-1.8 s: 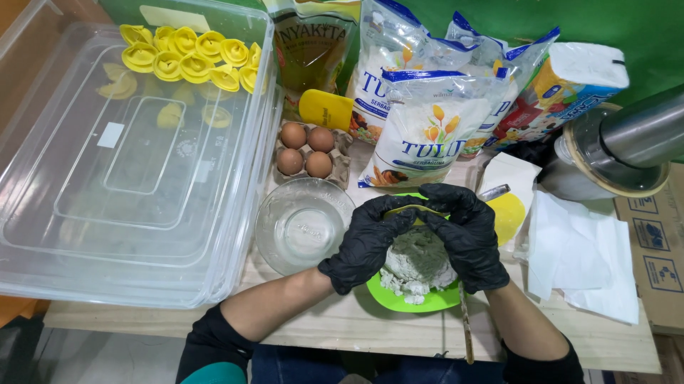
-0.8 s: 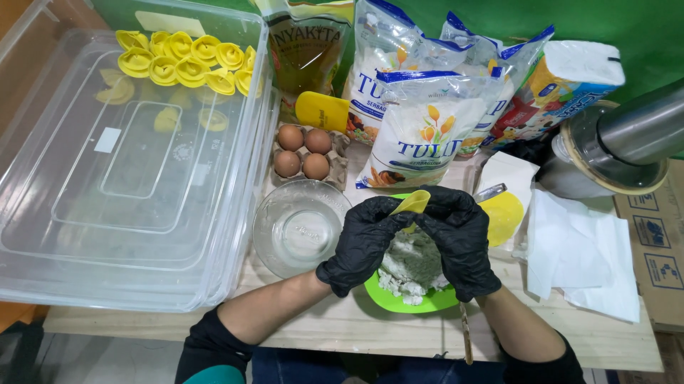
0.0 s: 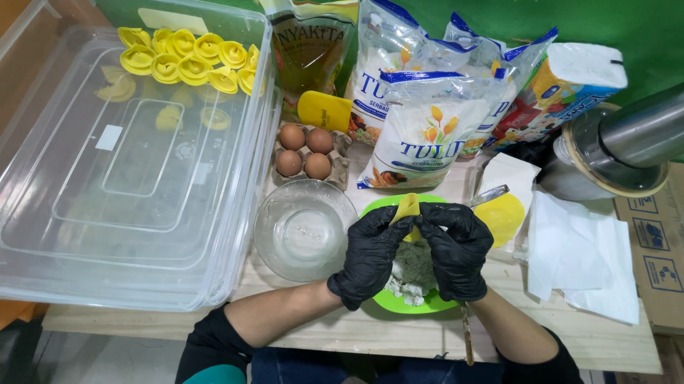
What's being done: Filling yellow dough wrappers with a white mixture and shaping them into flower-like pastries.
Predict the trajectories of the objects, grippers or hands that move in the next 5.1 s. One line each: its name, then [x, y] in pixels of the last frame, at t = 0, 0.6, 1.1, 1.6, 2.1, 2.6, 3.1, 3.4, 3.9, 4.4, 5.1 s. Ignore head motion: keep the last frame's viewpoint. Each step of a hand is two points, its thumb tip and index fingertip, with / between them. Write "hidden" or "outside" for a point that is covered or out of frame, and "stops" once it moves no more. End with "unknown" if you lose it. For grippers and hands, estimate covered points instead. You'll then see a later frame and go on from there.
folded yellow dough pastry: [408, 213] [401, 204] [403, 206] [407, 209] [401, 200] [401, 200] [405, 207] [408, 208] [414, 221] [420, 216] [412, 221]
left hand: [404, 222]/[398, 207] [405, 211]/[401, 199] [402, 216]/[404, 200] [409, 214]/[407, 203] [403, 208]/[399, 195] [413, 205]/[406, 191] [407, 203]/[404, 192] [401, 204]/[399, 188] [413, 215]/[409, 199] [407, 213]/[400, 198] [411, 216]/[410, 200]
right hand: [413, 217]/[425, 211] [408, 218]/[418, 204] [411, 229]/[416, 218] [421, 228]/[431, 205] [409, 228]/[415, 204] [409, 218]/[416, 208] [414, 220]/[417, 210] [413, 217]/[416, 207] [422, 224]/[423, 216] [436, 213]/[452, 207] [416, 225]/[425, 216]

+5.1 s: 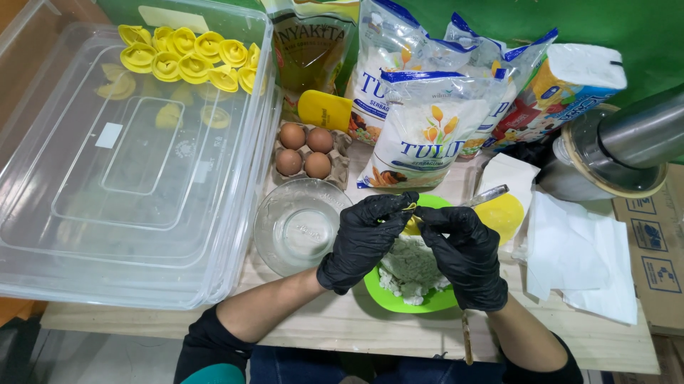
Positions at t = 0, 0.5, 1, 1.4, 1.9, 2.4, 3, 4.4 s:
folded yellow dough pastry: [413, 220] [412, 222] [410, 228] [415, 219] [414, 222] [388, 231] [321, 200] [341, 225]
left hand: [412, 215]/[411, 199] [408, 216]/[413, 206] [411, 223]/[411, 217] [429, 220]/[426, 196] [422, 221]/[418, 199] [382, 223]/[387, 210] [310, 193]/[312, 180] [334, 207]/[338, 202]
right hand: [417, 224]/[426, 215] [423, 219]/[426, 216] [414, 218]/[414, 209] [418, 217]/[425, 201] [419, 215]/[427, 204] [396, 223]/[401, 198] [356, 214]/[353, 215] [361, 217]/[341, 212]

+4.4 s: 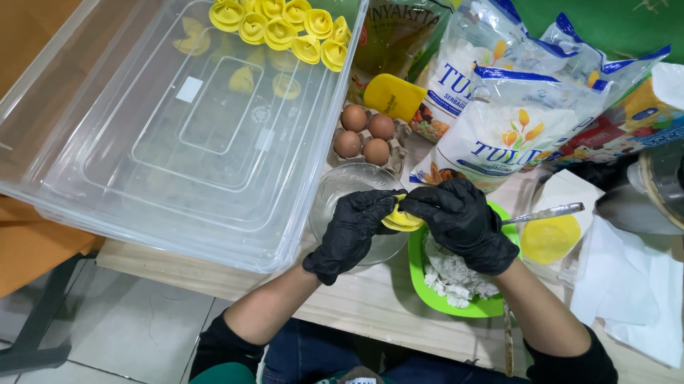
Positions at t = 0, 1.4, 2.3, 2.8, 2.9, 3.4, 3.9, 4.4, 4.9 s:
folded yellow dough pastry: [401, 217] [392, 211] [409, 198] [459, 189] [459, 188] [459, 192] [461, 205] [463, 201] [457, 195]
left hand: [398, 197]/[399, 192] [385, 188]/[386, 181] [393, 185]/[394, 173] [437, 186]/[445, 165] [442, 185]/[447, 165] [453, 190]/[454, 178] [458, 202]/[462, 187] [473, 201]/[467, 177] [463, 194]/[458, 176]
right hand: [424, 212]/[404, 203] [414, 202]/[398, 196] [426, 206]/[436, 176] [456, 191]/[482, 171] [457, 192]/[483, 176] [466, 192]/[478, 187] [471, 200]/[476, 187] [466, 196]/[488, 179] [457, 196]/[475, 170]

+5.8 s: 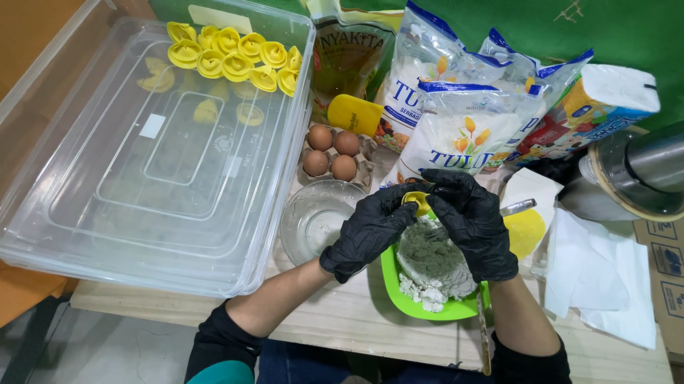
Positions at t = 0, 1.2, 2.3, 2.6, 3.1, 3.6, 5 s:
folded yellow dough pastry: [417, 203] [417, 213] [172, 85] [158, 50] [177, 47] [146, 39] [162, 45]
left hand: [422, 200]/[419, 180] [411, 218]/[412, 200] [187, 83]/[178, 73] [163, 50]/[154, 38] [181, 51]/[169, 47] [190, 89]/[190, 59] [397, 247]/[403, 217]
right hand: [424, 200]/[431, 173] [432, 205]/[431, 181] [202, 63]/[199, 52] [205, 66]/[198, 50] [184, 70]/[190, 53] [217, 79]/[206, 60] [520, 208]/[518, 191]

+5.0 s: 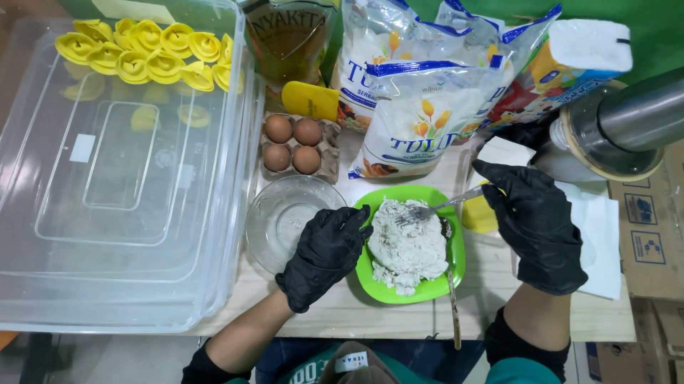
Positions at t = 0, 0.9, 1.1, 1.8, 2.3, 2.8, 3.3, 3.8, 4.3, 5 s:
round yellow dough wrapper: hidden hidden hidden [493, 194] [512, 185] [426, 199] [431, 206] [425, 210] [421, 212] [395, 200]
round yellow dough wrapper: hidden hidden hidden [497, 195] [522, 189] [429, 201] [436, 207] [432, 209] [429, 212] [525, 194]
left hand: [367, 236]/[370, 207] [368, 242]/[370, 219] [367, 242]/[369, 219] [363, 239]/[365, 219] [403, 253]/[408, 216] [426, 230]/[421, 197] [420, 234]/[419, 211] [417, 220]/[413, 213] [415, 220]/[416, 216] [364, 188]/[369, 182]
right hand: [486, 187]/[483, 170] [475, 187]/[484, 173] [475, 193]/[482, 179] [495, 208]/[497, 201] [526, 190]/[551, 176] [427, 220]/[446, 191] [426, 226]/[443, 205] [411, 232]/[425, 214] [412, 232]/[429, 209] [548, 192]/[566, 177]

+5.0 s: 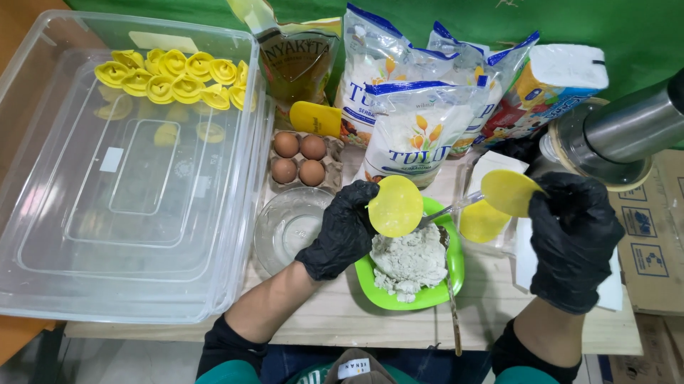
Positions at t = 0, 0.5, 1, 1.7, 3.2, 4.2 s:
round yellow dough wrapper: [394, 206] [389, 205] [404, 216] [370, 200] [365, 234] [379, 228]
round yellow dough wrapper: [511, 193] [488, 207] stops
metal fork: [451, 208] [451, 208] [451, 208] [451, 208] [436, 209] [457, 221]
left hand: [366, 195]/[370, 190] [374, 187]/[385, 170] [393, 200]/[400, 178] [339, 177]/[380, 177] [340, 221]/[358, 206] [358, 217]/[376, 209]
right hand: [536, 195]/[551, 180] [526, 190]/[528, 174] [419, 218]/[427, 194] [435, 215]/[426, 201] [437, 219]/[453, 217] [481, 203]/[443, 212]

